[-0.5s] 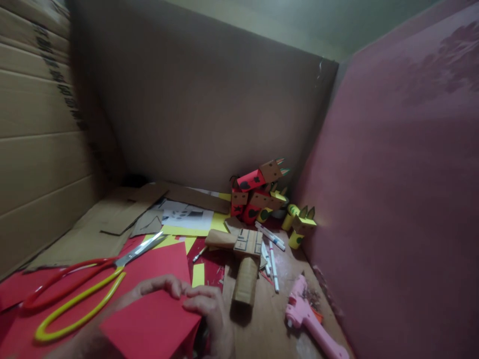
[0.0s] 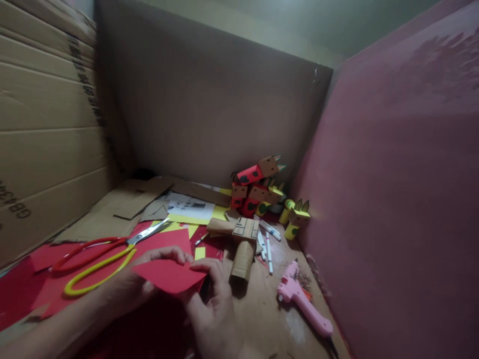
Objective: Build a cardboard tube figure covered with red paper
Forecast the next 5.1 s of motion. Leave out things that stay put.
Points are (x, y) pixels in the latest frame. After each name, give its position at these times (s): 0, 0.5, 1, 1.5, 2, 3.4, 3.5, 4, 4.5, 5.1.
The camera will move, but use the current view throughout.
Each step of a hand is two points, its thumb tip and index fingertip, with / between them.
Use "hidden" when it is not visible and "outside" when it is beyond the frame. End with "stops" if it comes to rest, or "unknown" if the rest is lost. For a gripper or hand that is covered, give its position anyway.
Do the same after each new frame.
red paper sheet: (171, 276) (172, 276) (179, 273) (182, 274) (186, 269) (199, 270) (199, 270) (192, 274) (213, 266) (197, 275)
cardboard tube figure with box head: hidden hidden hidden hidden hidden hidden hidden hidden (190, 270) (165, 284)
right hand: (181, 287)/(187, 271) (190, 282)/(188, 268) (192, 276)/(195, 263) (182, 281)/(197, 262) (188, 280)/(202, 258) (207, 267)/(210, 255) (207, 266)/(210, 255) (201, 277)/(210, 260) (217, 271)/(220, 258) (204, 281)/(210, 258)

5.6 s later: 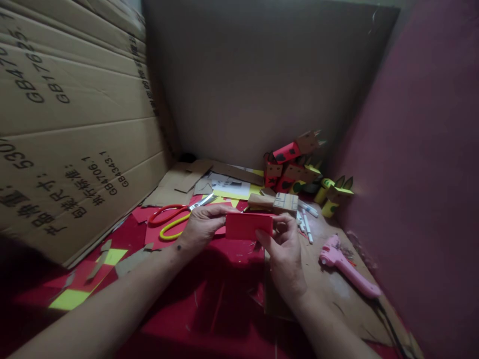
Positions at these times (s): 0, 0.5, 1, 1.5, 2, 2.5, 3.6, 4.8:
red paper sheet: (249, 225) (250, 220) (255, 219) (253, 216) (252, 218) (250, 209) (253, 215) (245, 231)
left hand: (237, 218)/(238, 213) (237, 220)/(239, 204) (236, 222)/(234, 201) (233, 220)/(238, 206) (242, 217)/(240, 229) (238, 212)/(241, 223) (243, 217)/(246, 224) (236, 225)/(239, 229)
right hand: (259, 229)/(275, 222) (256, 234)/(274, 221) (257, 235)/(268, 220) (258, 232)/(265, 223) (256, 234)/(261, 227) (252, 235)/(258, 223) unknown

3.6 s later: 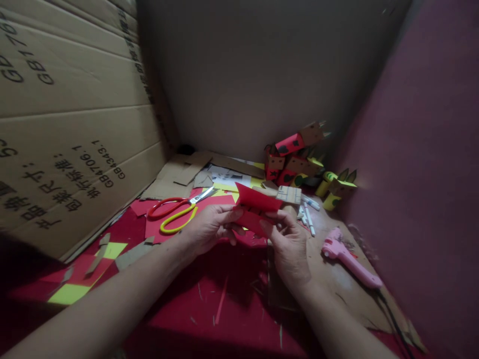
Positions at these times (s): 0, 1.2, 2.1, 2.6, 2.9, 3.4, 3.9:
red paper sheet: (257, 207) (249, 224) (240, 234) (237, 228) (239, 230) (236, 223) (245, 227)
cardboard tube figure with box head: hidden hidden hidden hidden (263, 233) (255, 226) hidden
left hand: (247, 210)/(249, 217) (239, 219)/(242, 222) (239, 207)/(238, 209) (235, 215)/(239, 211) (238, 221)/(245, 217) (234, 218)/(241, 214) (238, 215)/(243, 211)

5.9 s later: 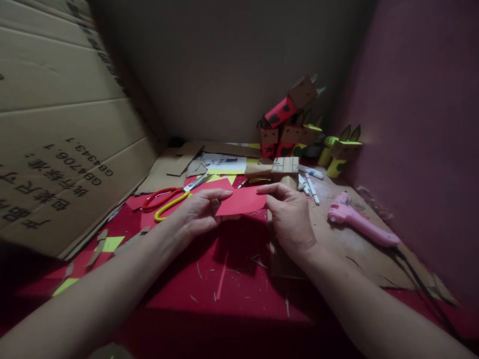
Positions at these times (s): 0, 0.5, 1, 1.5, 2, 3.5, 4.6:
red paper sheet: (242, 202) (251, 193) (249, 197) (244, 198) (235, 195) (234, 191) (235, 214)
cardboard tube figure with box head: (234, 217) (237, 205) (232, 209) (215, 218) (198, 228) stops
left hand: (231, 195)/(239, 191) (233, 192)/(231, 168) (234, 191)/(239, 182) (233, 194)/(236, 187) (222, 179)/(227, 175) (227, 144)/(229, 142) unknown

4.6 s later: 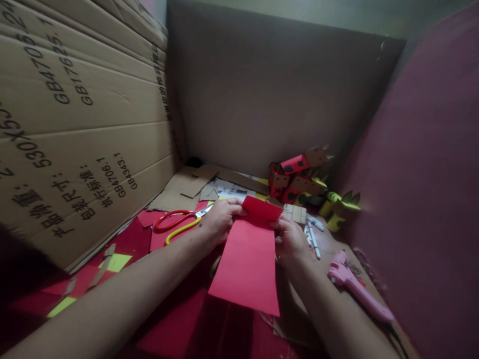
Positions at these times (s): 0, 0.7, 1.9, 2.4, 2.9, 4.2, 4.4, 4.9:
red paper sheet: (249, 256) (248, 265) (246, 271) (251, 270) (247, 266) (262, 274) (262, 281) (273, 273)
right hand: (271, 226)/(272, 217) (276, 227)/(276, 221) (263, 222)/(259, 228) (271, 221)/(271, 231) (275, 214)/(268, 219) (263, 234)/(257, 234) (257, 241)/(257, 248) (270, 233)/(266, 232)

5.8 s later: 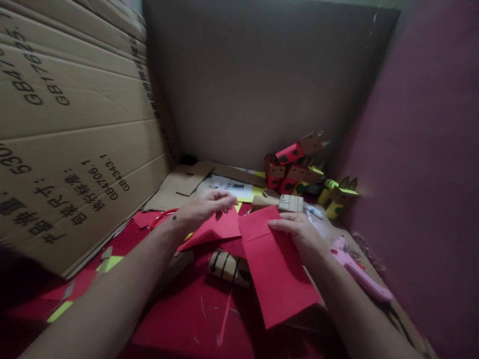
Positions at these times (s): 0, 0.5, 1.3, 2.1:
red paper sheet: (275, 265) (266, 286) (277, 254) (268, 219)
left hand: (240, 205)/(237, 213) (260, 237)/(248, 245) (252, 211)/(249, 204) (255, 215)/(245, 194)
right hand: (268, 224)/(265, 226) (255, 233)/(262, 243) (285, 202)/(266, 220) (277, 216)/(276, 203)

